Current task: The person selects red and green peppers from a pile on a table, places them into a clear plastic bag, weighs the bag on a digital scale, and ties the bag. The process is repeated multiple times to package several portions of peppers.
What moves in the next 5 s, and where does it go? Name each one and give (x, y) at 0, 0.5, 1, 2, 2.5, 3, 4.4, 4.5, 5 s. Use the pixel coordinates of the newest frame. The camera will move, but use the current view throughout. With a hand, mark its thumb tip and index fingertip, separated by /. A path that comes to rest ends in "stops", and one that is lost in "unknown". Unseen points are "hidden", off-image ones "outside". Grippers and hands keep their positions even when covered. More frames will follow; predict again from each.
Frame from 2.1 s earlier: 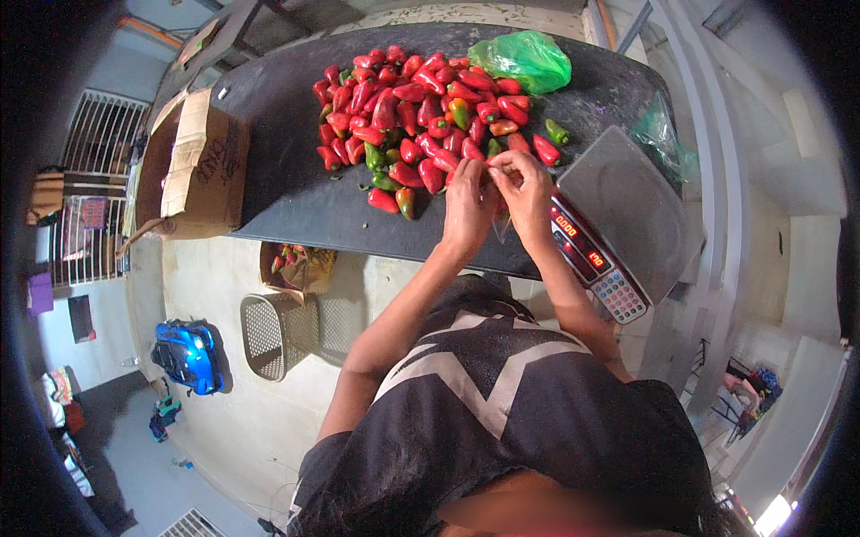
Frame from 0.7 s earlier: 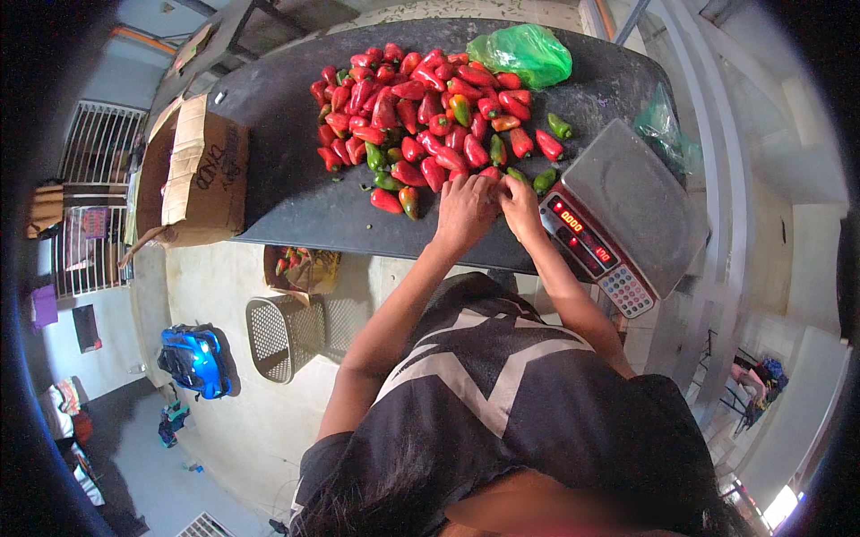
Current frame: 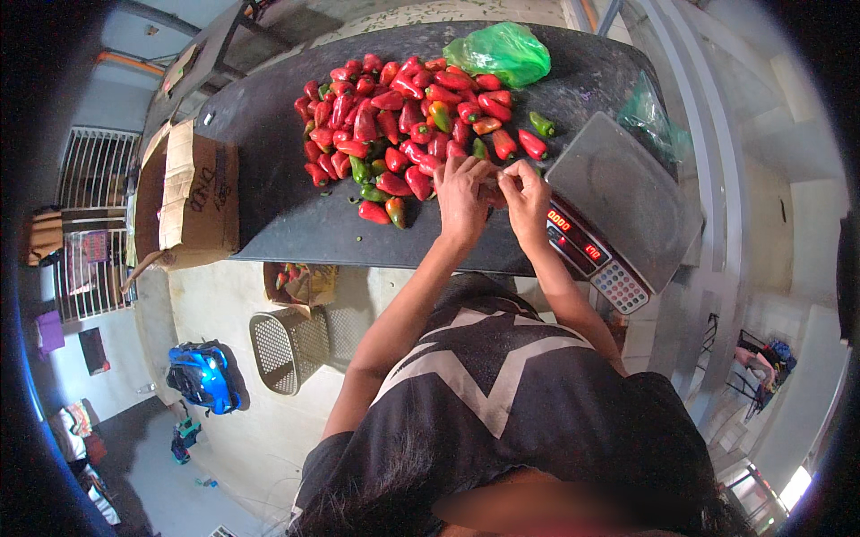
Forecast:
clear bag filled with peppers: (493, 193) (512, 193) (511, 199) (463, 199) (410, 189) (346, 194) (168, 188) (169, 183) hidden
left hand: (495, 185)/(495, 169) (504, 185)/(504, 169) (505, 184)/(505, 173) (462, 183)/(460, 173) (394, 180)/(392, 163) (326, 186)/(327, 179) (164, 206)/(164, 208) (162, 207)/(162, 209) (202, 237)/(202, 234)
right hand: (500, 174)/(505, 179) (512, 169)/(516, 179) (513, 173)/(517, 184) (476, 176)/(478, 167) (400, 172)/(408, 174) (340, 177)/(346, 194) (409, 195)/(409, 201) (448, 176)/(446, 181) (513, 73)/(508, 51)

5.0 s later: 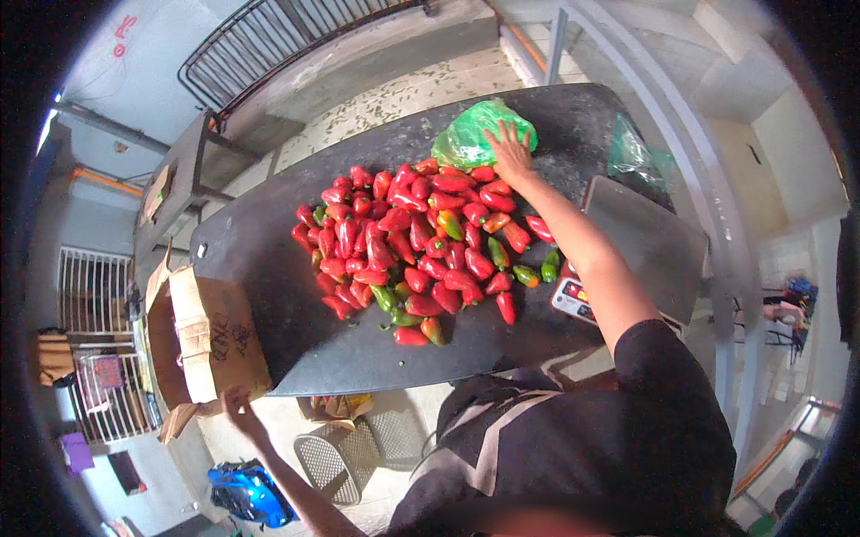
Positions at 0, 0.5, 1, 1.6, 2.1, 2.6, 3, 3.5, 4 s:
bright green plastic bag: (481, 136) (534, 148) (551, 150) (546, 141) (540, 137) (550, 157) (539, 153) (525, 165) (533, 163)
left hand: (238, 391)/(237, 387) (460, 201)/(450, 181) (528, 154)/(522, 151) (538, 160)/(526, 157) (516, 151)/(511, 153) (519, 138)/(518, 140) (530, 156)/(526, 154) (500, 180)/(489, 175) (504, 138)/(498, 143)
right hand: (501, 155)/(490, 134) (560, 125)/(562, 124) (564, 173)/(563, 175) (551, 167)/(547, 164) (538, 159)/(537, 140) (544, 128)/(540, 124) (530, 124)/(529, 119) (526, 136)/(527, 135) (524, 166)/(530, 143)

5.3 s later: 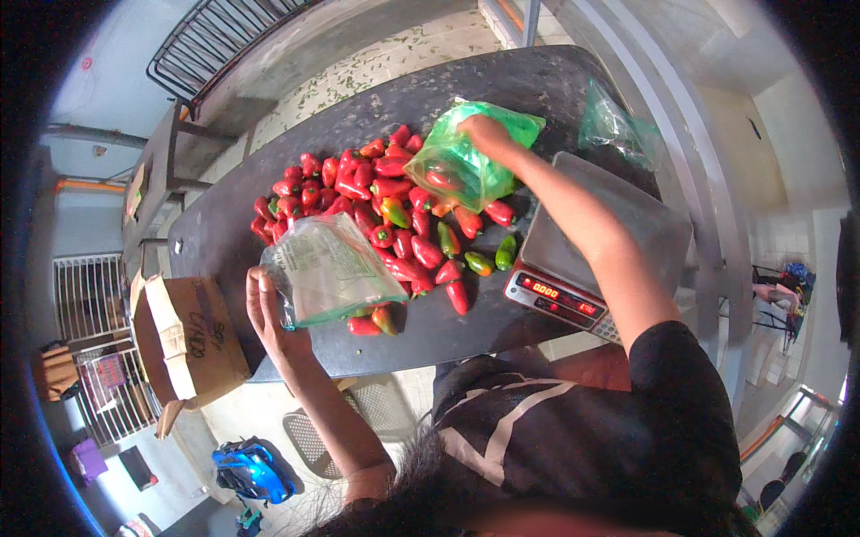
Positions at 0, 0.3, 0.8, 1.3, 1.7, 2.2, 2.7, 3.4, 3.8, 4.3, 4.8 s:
bright green plastic bag: (470, 156) (511, 97) (547, 98) (553, 95) stops
translucent teal plastic wrapper: (333, 268) (338, 263) (387, 250) (415, 277) (377, 324) (356, 348) (347, 345) (471, 215) (518, 78) (611, 65) (534, 139)
stack of clear plastic bags: (333, 266) (338, 261) (383, 248) (413, 282) (369, 335) (347, 359) (343, 357) (511, 228) (732, 145) (689, 49) (576, 111)
left hand: (263, 277)/(274, 281) (274, 265)/(287, 268) (338, 229)/(351, 236) (394, 242)/(400, 244) (359, 305)/(349, 290) (363, 298)/(362, 291) (317, 309)/(324, 287) (389, 168)/(403, 179) (462, 51)/(467, 63) (578, 30)/(589, 39) (524, 108)/(523, 101)
right hand: (468, 128)/(460, 130) (524, 41)/(515, 46) (543, 98)/(541, 96) (436, 257)/(409, 228) (409, 287)/(389, 273) (379, 318)/(371, 313) (395, 293)/(392, 282) (573, 229)/(571, 214) (729, 179)/(733, 152) (692, 57)/(694, 39) (598, 127)/(580, 109)

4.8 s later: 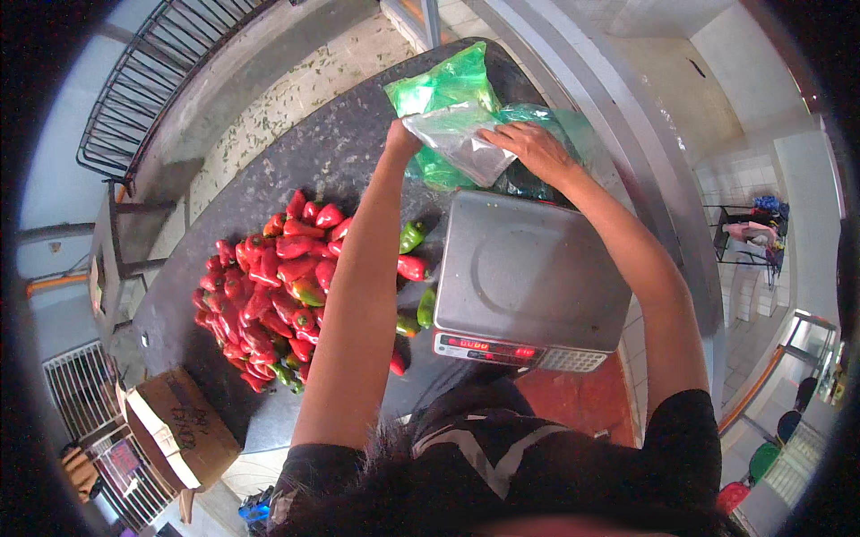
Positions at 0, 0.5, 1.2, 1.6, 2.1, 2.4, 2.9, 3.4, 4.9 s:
translucent teal plastic wrapper: (441, 164) (462, 165) (462, 165) (462, 165) hidden hidden hidden hidden hidden
single clear plastic bag: hidden hidden hidden hidden (466, 121) (449, 70) (337, 86) (233, 359) (265, 478)
left hand: (428, 126)/(426, 117) (415, 96)/(419, 91) (406, 102)/(404, 103) (437, 160)/(435, 143) (410, 147)/(409, 133) (391, 108)/(374, 85) (259, 53)/(279, 42) (140, 347)/(143, 337) (204, 458)/(217, 449)
right hand: (506, 139)/(479, 125) (509, 143)/(480, 128) (485, 146)/(476, 141) (480, 154)/(475, 146) (477, 105)/(482, 109) (463, 30)/(464, 26) (343, 97)/(340, 65) (304, 317)/(312, 314) (216, 458)/(226, 454)

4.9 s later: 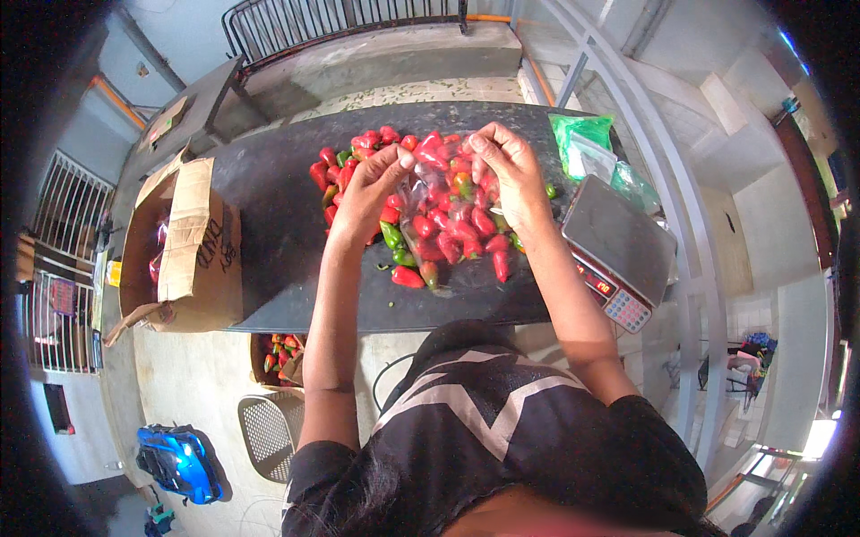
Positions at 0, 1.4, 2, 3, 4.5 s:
single clear plastic bag: (447, 215) (477, 285) (505, 280) (555, 275) (422, 310)
left hand: (409, 154)/(417, 166) (473, 263)/(467, 269) (486, 246)/(496, 257) (528, 256)/(535, 257) (389, 313)/(380, 314)
right hand: (474, 139)/(469, 152) (498, 247)/(497, 253) (511, 253)/(508, 258) (584, 229)/(576, 247) (432, 207)/(432, 206)

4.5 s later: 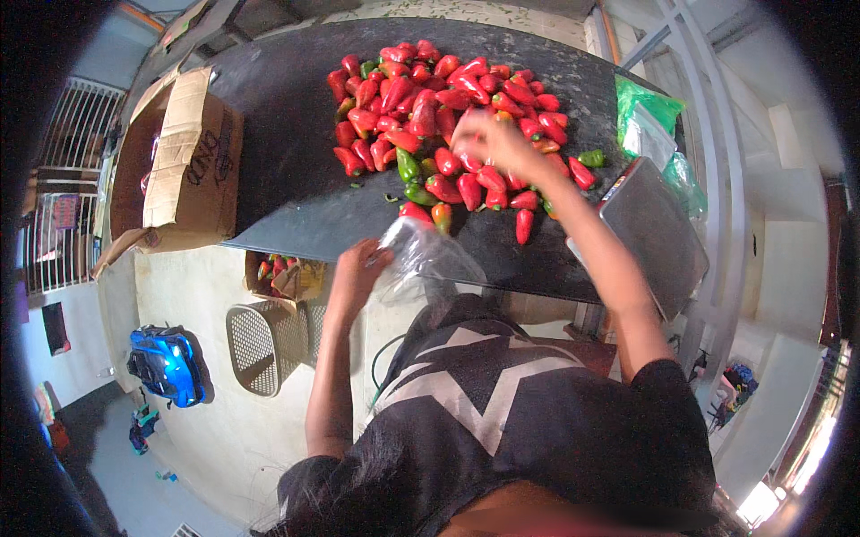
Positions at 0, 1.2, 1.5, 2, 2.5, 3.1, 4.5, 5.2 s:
single clear plastic bag: (425, 260) (376, 258) (434, 236) (432, 242) (402, 251) (491, 232) (453, 225) (424, 232)
red pepper: hidden (607, 121) (661, 222) (663, 232) stops
orange-red pepper: (546, 146) (546, 146) (546, 146) (546, 146) (545, 147) (673, 241) stops
left hand: (388, 258)/(378, 256) (355, 263)/(349, 262) (412, 232)/(403, 226) (411, 238)/(399, 236) (382, 248)/(373, 250) (473, 220)/(464, 210) (429, 222)/(420, 214) (400, 232)/(391, 227)
right hand: (461, 149)/(461, 146) (599, 111)/(601, 112) (656, 216)/(671, 213) (549, 174)/(549, 163) (556, 170)/(556, 156) (671, 246)/(685, 234) (594, 209)/(594, 200) (548, 198)/(548, 192)

